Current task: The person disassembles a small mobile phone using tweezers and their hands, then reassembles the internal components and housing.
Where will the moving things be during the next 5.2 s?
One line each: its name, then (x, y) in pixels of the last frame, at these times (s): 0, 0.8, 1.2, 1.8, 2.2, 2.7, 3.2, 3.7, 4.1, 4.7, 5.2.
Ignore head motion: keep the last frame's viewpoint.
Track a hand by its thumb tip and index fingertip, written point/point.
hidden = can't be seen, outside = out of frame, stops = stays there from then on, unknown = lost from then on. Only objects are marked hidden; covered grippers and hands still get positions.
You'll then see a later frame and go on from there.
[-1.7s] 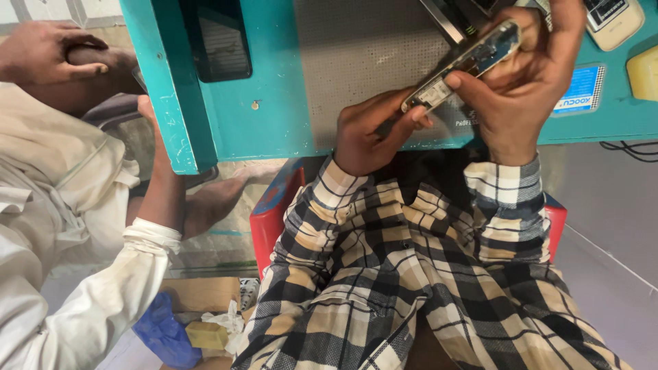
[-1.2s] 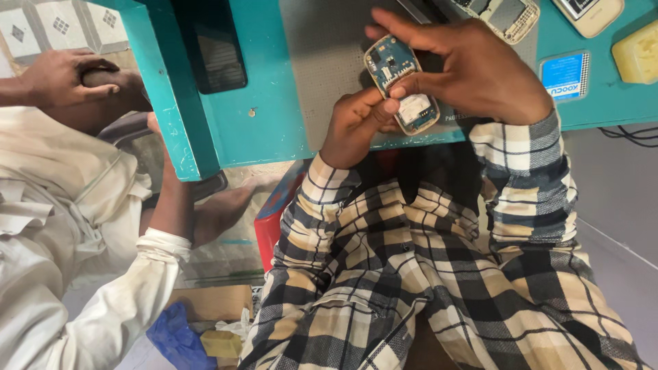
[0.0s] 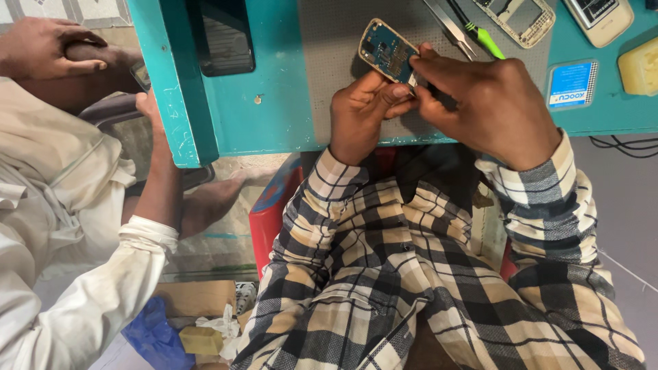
gold phone body with blue circuit board: (399, 62) (401, 63) (404, 67) (407, 73) (407, 74) (404, 72) (410, 69) (416, 69) (408, 69) (402, 76) (403, 78)
left hand: (400, 88)/(410, 77) (398, 86)/(410, 77) (403, 87)/(415, 71) (403, 95)/(417, 81) (403, 97)/(417, 81) (402, 96)/(416, 83) (404, 97)/(419, 90) (415, 106)/(424, 87) (408, 102)/(415, 87) (407, 104)/(413, 90) (407, 101)/(404, 100)
right hand: (422, 92)/(421, 64) (436, 104)/(419, 70) (436, 100)/(425, 74) (425, 118)/(430, 83) (425, 114)/(429, 84) (423, 105)/(417, 80) (424, 107)/(425, 77) (421, 98)/(450, 49) (424, 90)/(455, 75) (424, 90)/(438, 78) (425, 100)/(436, 87)

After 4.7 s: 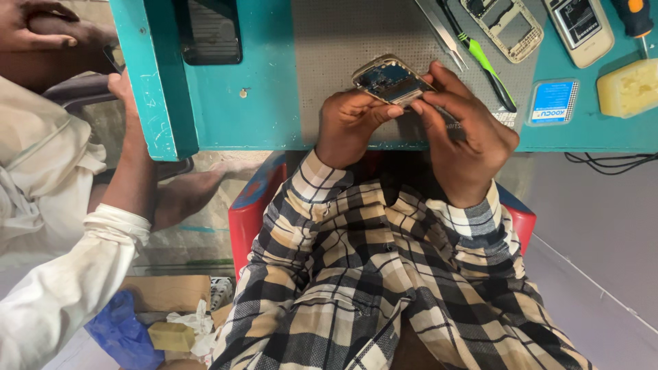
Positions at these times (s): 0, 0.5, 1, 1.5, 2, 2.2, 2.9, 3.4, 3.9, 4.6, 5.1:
gold phone body with blue circuit board: (394, 83) (394, 85) (390, 94) (388, 98) (393, 90) (397, 88) (405, 85) (408, 82) (403, 76) (406, 75) (410, 73)
left hand: (397, 111)/(403, 98) (396, 107)/(393, 106) (397, 109)/(407, 98) (398, 108)/(409, 93) (400, 110)/(396, 111) (402, 109)/(397, 111) (407, 111)/(408, 98) (411, 111)/(413, 97) (405, 107)/(409, 88) (407, 108)/(412, 90) (410, 106)/(415, 85)
right hand: (415, 100)/(431, 89) (416, 110)/(428, 98) (419, 107)/(434, 99) (419, 109)/(433, 101) (422, 105)/(438, 100) (424, 103)/(441, 100) (430, 96)/(442, 97) (434, 96)/(458, 95) (436, 96)/(449, 66) (418, 88)/(421, 73) (430, 80)/(424, 84)

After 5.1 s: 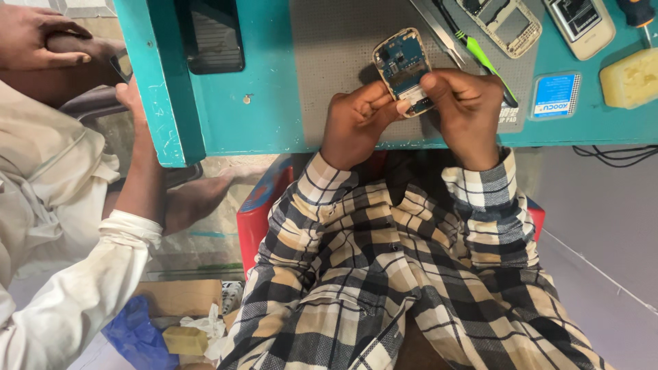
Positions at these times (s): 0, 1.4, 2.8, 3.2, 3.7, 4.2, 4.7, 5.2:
gold phone body with blue circuit board: (406, 72) (405, 61) (397, 67) (397, 68) (406, 77) (416, 85) (427, 95) (411, 61)
left hand: (407, 104)/(412, 83) (394, 84)/(410, 72) (390, 85)/(403, 73) (392, 86)/(404, 76) (402, 97)/(402, 83) (400, 96)/(404, 70) (393, 99)/(408, 76) (394, 89)/(394, 61)
right hand: (426, 78)/(421, 82) (417, 66)/(409, 73) (411, 99)/(415, 61) (414, 89)/(419, 60) (421, 84)/(426, 56) (422, 88)/(424, 75) (421, 81)/(424, 84) (427, 84)/(427, 59)

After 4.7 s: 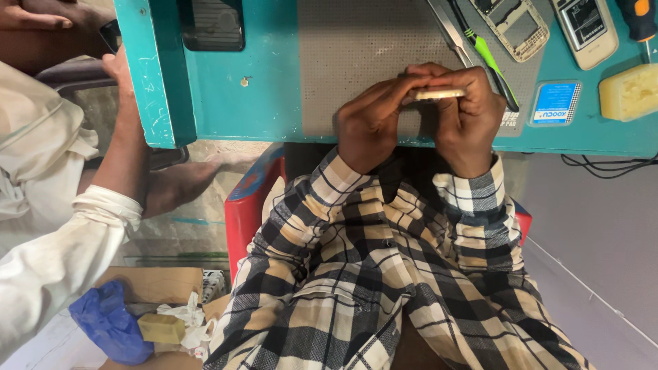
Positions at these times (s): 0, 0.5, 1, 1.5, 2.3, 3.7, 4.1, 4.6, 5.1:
gold phone body with blue circuit board: (438, 94) (424, 57) (417, 63) (394, 43) (359, 46) (401, 75) (405, 77) (408, 83) (409, 84)
beige inner phone housing frame: (512, 21) (512, 21) (512, 21) (512, 21) (509, 32) (436, 72) (438, 73) (419, 76) (418, 78)
left hand: (402, 95)/(421, 73) (405, 85)/(407, 56) (404, 90)/(409, 66) (398, 77)/(371, 25) (361, 66)/(365, 22) (406, 107)/(414, 68) (409, 105)/(420, 67) (409, 108)/(421, 70) (415, 113)/(426, 79)
right hand: (433, 79)/(436, 82) (438, 82)/(439, 57) (437, 77)/(442, 46) (537, 66)/(546, 37) (527, 55)/(532, 28) (431, 105)/(449, 68) (429, 108)/(448, 71) (415, 120)/(424, 90) (424, 119)/(425, 81)

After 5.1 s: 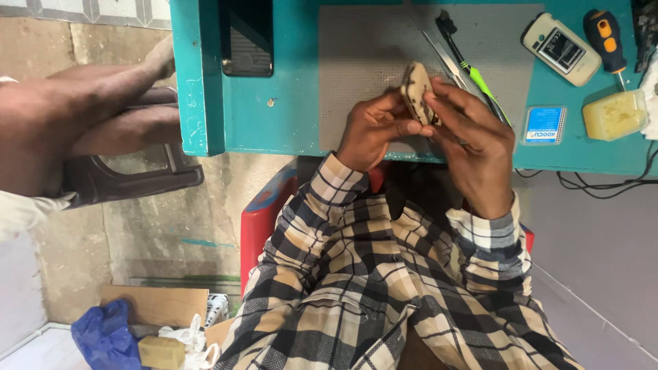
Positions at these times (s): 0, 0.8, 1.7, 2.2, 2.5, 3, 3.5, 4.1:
gold phone body with blue circuit board: (411, 99) (426, 112) (410, 104) (390, 85) (392, 83) (394, 84) (399, 89) (413, 108)
beige inner phone housing frame: (419, 95) (431, 112) (414, 104) (395, 83) (396, 82) (398, 82) (402, 88) (414, 107)
left hand: (417, 125)/(426, 97) (429, 141)/(430, 93) (413, 120)/(418, 86) (383, 85)/(401, 69) (381, 82)/(403, 71) (383, 84)/(404, 71) (385, 87)/(410, 75) (411, 137)/(428, 100)
right hand: (425, 128)/(426, 93) (436, 120)/(443, 94) (431, 116)/(436, 92) (406, 125)/(426, 112) (420, 119)/(425, 115) (414, 120)/(432, 107) (426, 121)/(433, 115) (439, 148)/(437, 147)

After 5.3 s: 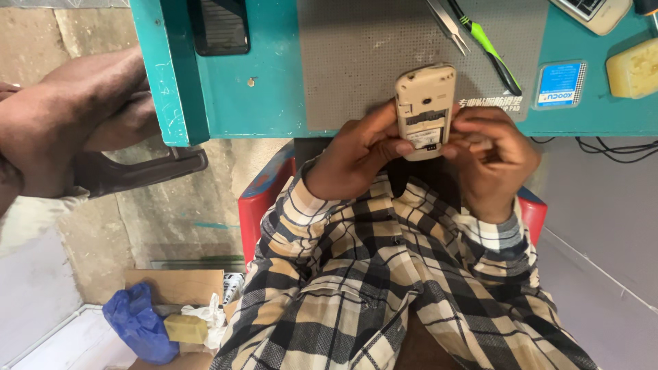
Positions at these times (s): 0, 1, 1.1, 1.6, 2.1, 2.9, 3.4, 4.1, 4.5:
gold phone body with blue circuit board: (424, 113) (425, 83) (420, 83) (423, 84) (422, 86) (424, 91) (431, 99) (436, 115) (429, 115)
beige inner phone housing frame: (424, 113) (425, 83) (420, 83) (423, 84) (422, 86) (424, 91) (431, 99) (436, 119) (428, 118)
left hand: (411, 145)/(424, 104) (401, 110)/(407, 86) (398, 107)/(403, 84) (399, 108)/(405, 86) (402, 111)/(404, 87) (402, 115)/(401, 88) (408, 120)/(411, 95) (387, 131)/(408, 104) (383, 124)/(403, 98)
right hand: (443, 142)/(462, 125) (434, 104)/(435, 93) (430, 102)/(433, 91) (421, 109)/(437, 87) (423, 105)/(437, 87) (423, 110)/(431, 98) (436, 104)/(440, 96) (436, 126)/(454, 90) (433, 111)/(447, 98)

